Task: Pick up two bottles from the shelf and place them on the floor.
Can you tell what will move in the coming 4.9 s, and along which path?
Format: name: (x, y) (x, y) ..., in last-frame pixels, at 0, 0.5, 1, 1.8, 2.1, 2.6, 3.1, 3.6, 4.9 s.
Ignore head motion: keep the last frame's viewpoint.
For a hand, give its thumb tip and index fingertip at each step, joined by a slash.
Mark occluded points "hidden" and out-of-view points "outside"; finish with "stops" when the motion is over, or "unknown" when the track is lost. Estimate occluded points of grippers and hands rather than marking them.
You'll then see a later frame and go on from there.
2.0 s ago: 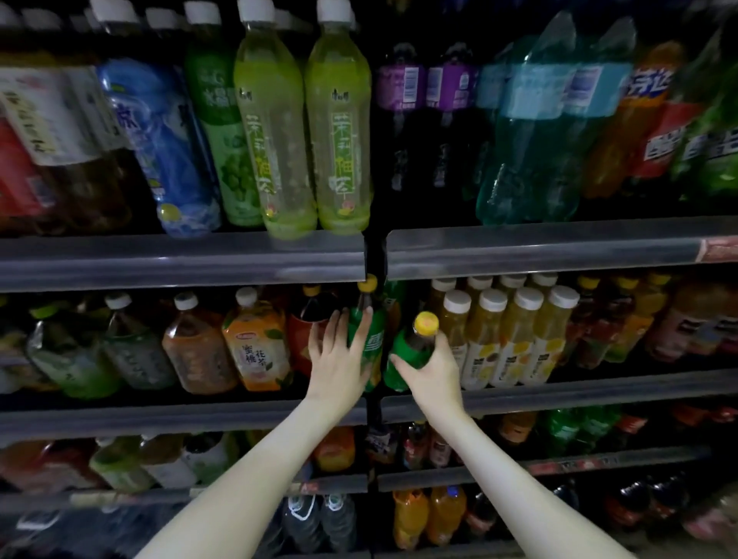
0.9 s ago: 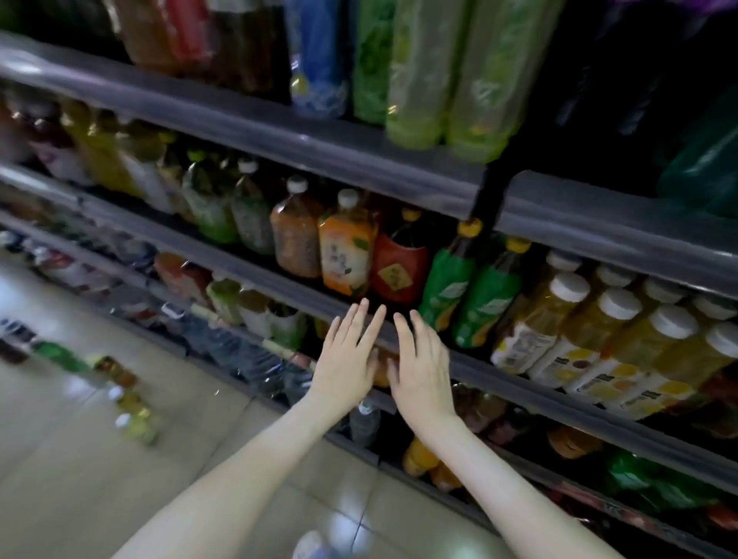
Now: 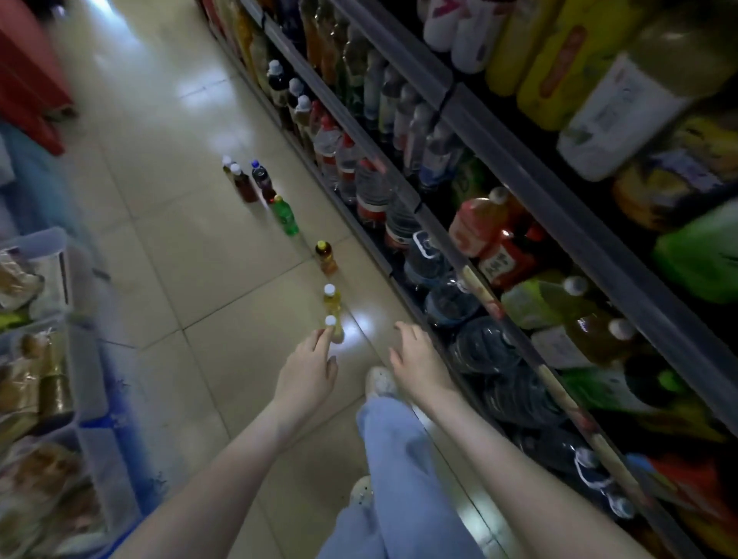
lime drink bottle with green V label: (333, 330) (333, 330) (304, 288) outside outside outside outside outside outside
left hand: (327, 352)/(323, 321) (302, 316)/(295, 299) (290, 291)/(287, 268) outside outside outside outside outside outside
right hand: (390, 345)/(391, 323) (326, 318)/(325, 304) (299, 280)/(299, 272) outside outside outside outside outside outside

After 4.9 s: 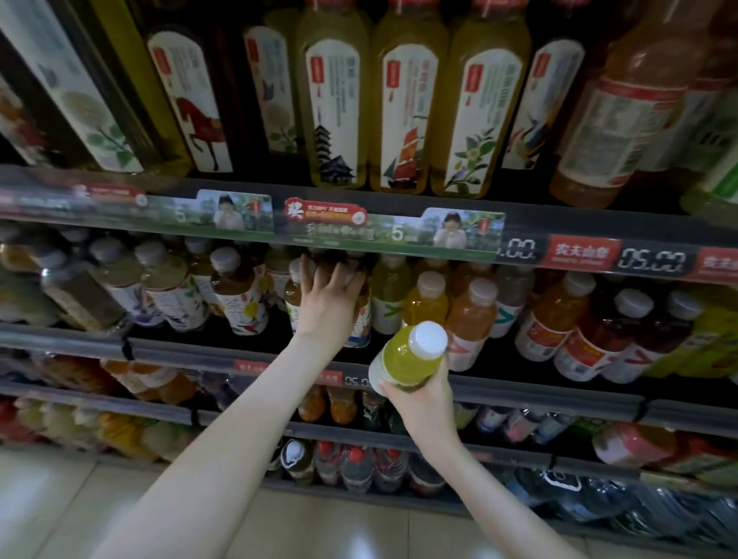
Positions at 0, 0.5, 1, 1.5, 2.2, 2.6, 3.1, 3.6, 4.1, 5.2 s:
lime drink bottle with green V label: (407, 358) (386, 337) (380, 308) (384, 317) stops
iced tea bottle with yellow cap: outside outside outside outside outside outside outside outside outside (593, 496)
tea bottle with white and blue label: (360, 317) (340, 322) (332, 324) (348, 309) stops
tea bottle with white and blue label: (297, 295) (297, 295) (297, 295) (299, 293) (309, 298) stops
left hand: (337, 310)/(345, 279) (326, 340)/(320, 301) (319, 329)/(309, 295) (332, 331)/(336, 276) (308, 313)/(285, 264) (322, 319)/(298, 265) (345, 342)/(316, 297) outside/(375, 528) outside outside/(597, 499)
right hand: (380, 382)/(412, 351) (358, 353)/(397, 323) (358, 353)/(396, 299) (384, 350)/(375, 289) (391, 344)/(374, 288) (389, 345)/(374, 288) (390, 351)/(379, 298) outside/(441, 527) outside (620, 548)/(587, 496)

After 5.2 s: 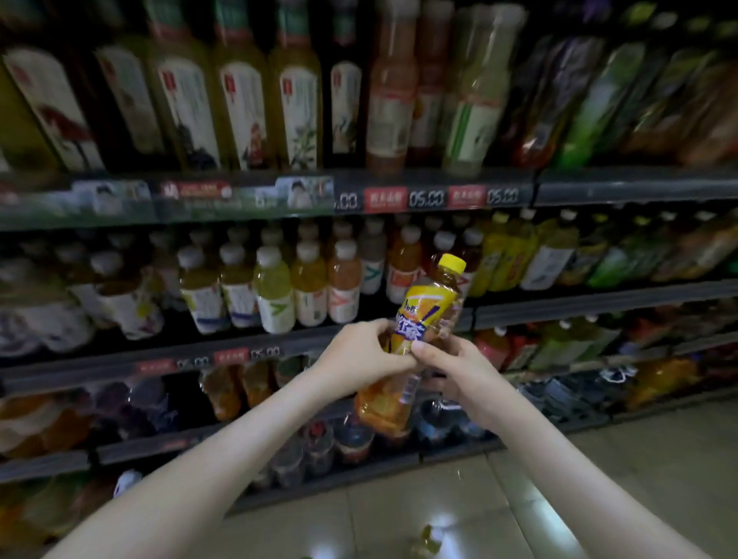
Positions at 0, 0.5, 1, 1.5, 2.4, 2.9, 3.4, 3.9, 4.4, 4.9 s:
iced tea bottle with yellow cap: (411, 343) (564, 267) (703, 186) outside (685, 106) (676, 110) stops
left hand: (427, 359)/(409, 340) (555, 275)/(537, 260) (592, 210)/(595, 194) (613, 141)/(629, 83) (705, 126)/outside (711, 141)/outside outside outside outside outside
right hand: (412, 350)/(402, 339) (570, 264)/(554, 262) (693, 178)/(677, 180) (718, 116)/outside (700, 111)/(687, 102) outside outside outside outside outside

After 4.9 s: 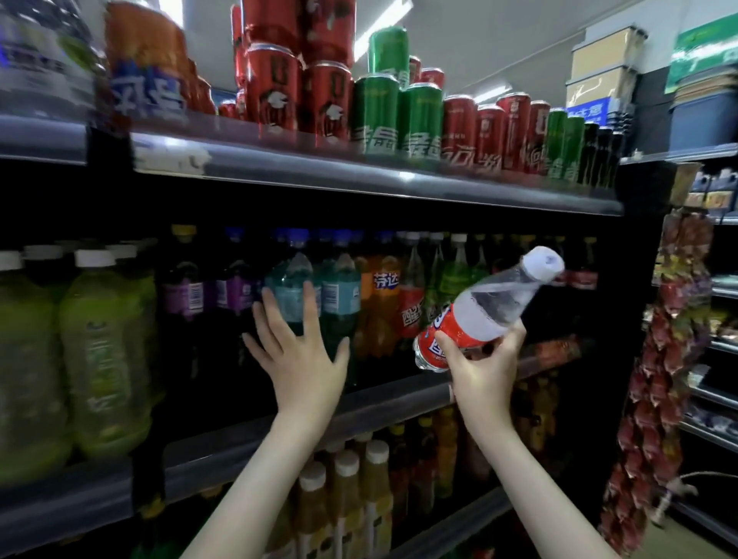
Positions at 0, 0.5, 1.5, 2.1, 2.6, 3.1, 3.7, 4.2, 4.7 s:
clear bottle with red label and white cap: (484, 311) (418, 298) (450, 303) hidden hidden hidden hidden hidden hidden
left hand: (348, 336)/(305, 281) (355, 332)/(318, 283) (221, 432)/(166, 370) outside outside outside outside unknown
right hand: (435, 332)/(488, 302) (400, 317)/(434, 283) (253, 424)/(272, 348) outside outside outside outside unknown

